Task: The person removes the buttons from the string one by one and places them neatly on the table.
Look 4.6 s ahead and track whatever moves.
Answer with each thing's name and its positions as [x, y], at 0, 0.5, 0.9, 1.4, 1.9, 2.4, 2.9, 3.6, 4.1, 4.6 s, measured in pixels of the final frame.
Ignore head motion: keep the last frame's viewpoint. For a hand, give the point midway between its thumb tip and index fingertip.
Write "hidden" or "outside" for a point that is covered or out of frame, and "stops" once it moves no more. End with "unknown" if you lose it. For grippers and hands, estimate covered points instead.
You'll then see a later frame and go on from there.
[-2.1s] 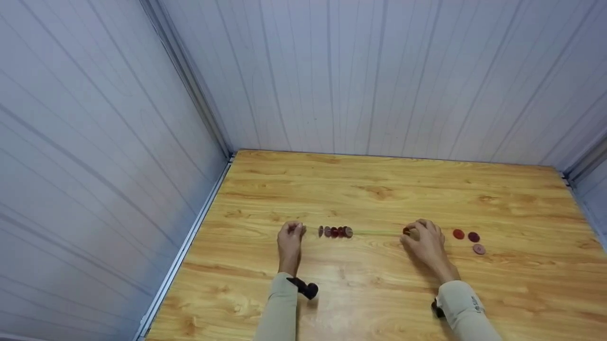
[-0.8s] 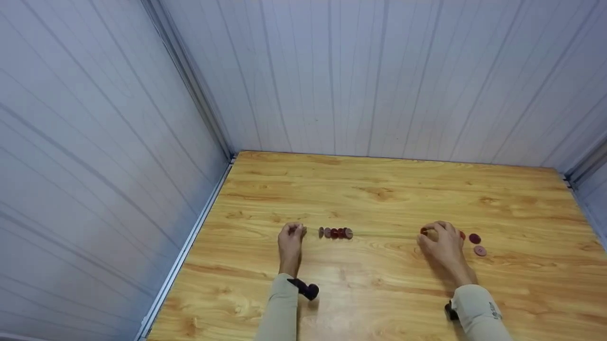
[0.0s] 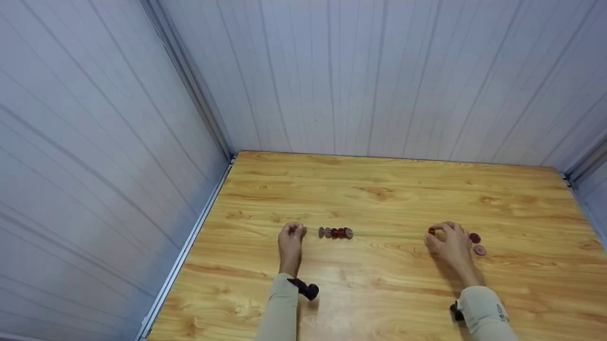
red button: [432, 231] [436, 231] [445, 231] [461, 237] [463, 245] stops
right hand: [426, 229] [431, 230] [440, 229] [455, 236] [458, 244] [459, 245] [448, 232] [401, 223] [365, 226] [353, 230]

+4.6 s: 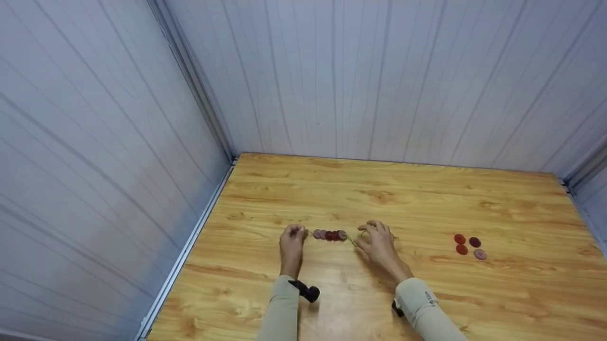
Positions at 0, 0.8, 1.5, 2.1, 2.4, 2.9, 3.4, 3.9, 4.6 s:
pink button: [342, 235] [342, 235] [343, 235] [346, 234] [348, 235] [355, 233] [361, 232] [366, 231] [376, 230]
right hand: [354, 233] [343, 233] [337, 234] [341, 234] [343, 234] [349, 232] [355, 232] [361, 231] [371, 228]

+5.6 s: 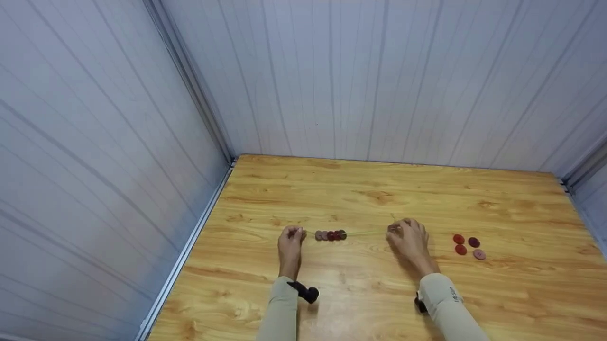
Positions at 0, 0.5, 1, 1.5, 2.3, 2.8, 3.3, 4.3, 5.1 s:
pink button: [391, 228] [396, 229] [402, 229] [407, 229] [417, 230] [423, 231] [428, 231] [443, 232] [471, 242]
right hand: [386, 228] [391, 229] [398, 228] [402, 229] [413, 230] [418, 231] [423, 231] [439, 231] [466, 241]

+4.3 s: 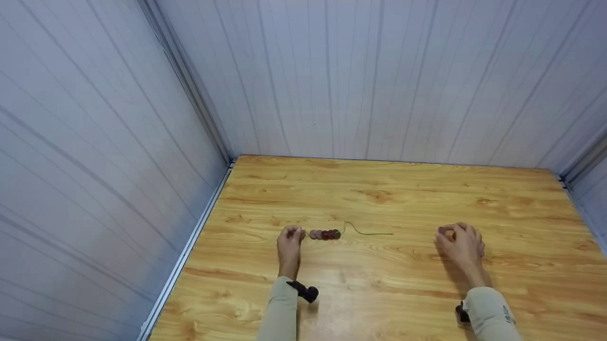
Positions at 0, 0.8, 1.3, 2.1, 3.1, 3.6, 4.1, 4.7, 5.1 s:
pink button: [442, 230] [470, 240] [477, 252] [483, 260] stops
right hand: [437, 229] [465, 238] [473, 250] [480, 257] [479, 257] [479, 255] [460, 236] [413, 218] [383, 220]

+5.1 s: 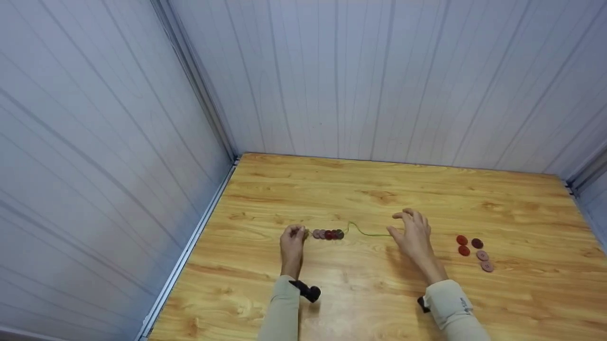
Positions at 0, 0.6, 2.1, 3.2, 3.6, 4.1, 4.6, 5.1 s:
dark maroon button: [340, 234] [340, 234] [340, 233] [344, 232] [349, 230] [358, 229] [367, 226] [376, 225]
right hand: [387, 221] [362, 229] [337, 232] [339, 232] [343, 230] [353, 229] [363, 226] [371, 224]

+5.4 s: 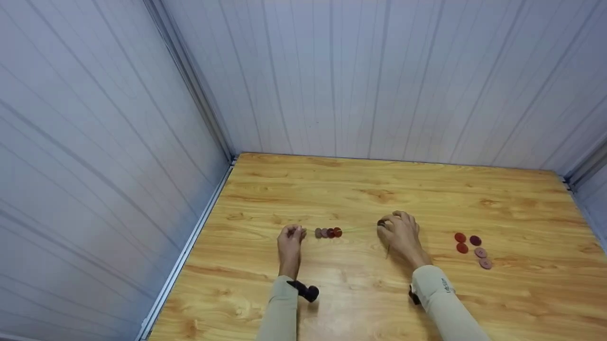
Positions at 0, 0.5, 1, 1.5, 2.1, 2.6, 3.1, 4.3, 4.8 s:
dark maroon button: [381, 223] [389, 222] [396, 224] [402, 224] [408, 224] [414, 224] [420, 224] [427, 225] [431, 226]
right hand: [376, 222] [384, 222] [391, 223] [398, 224] [403, 224] [410, 223] [416, 223] [424, 225] [428, 225]

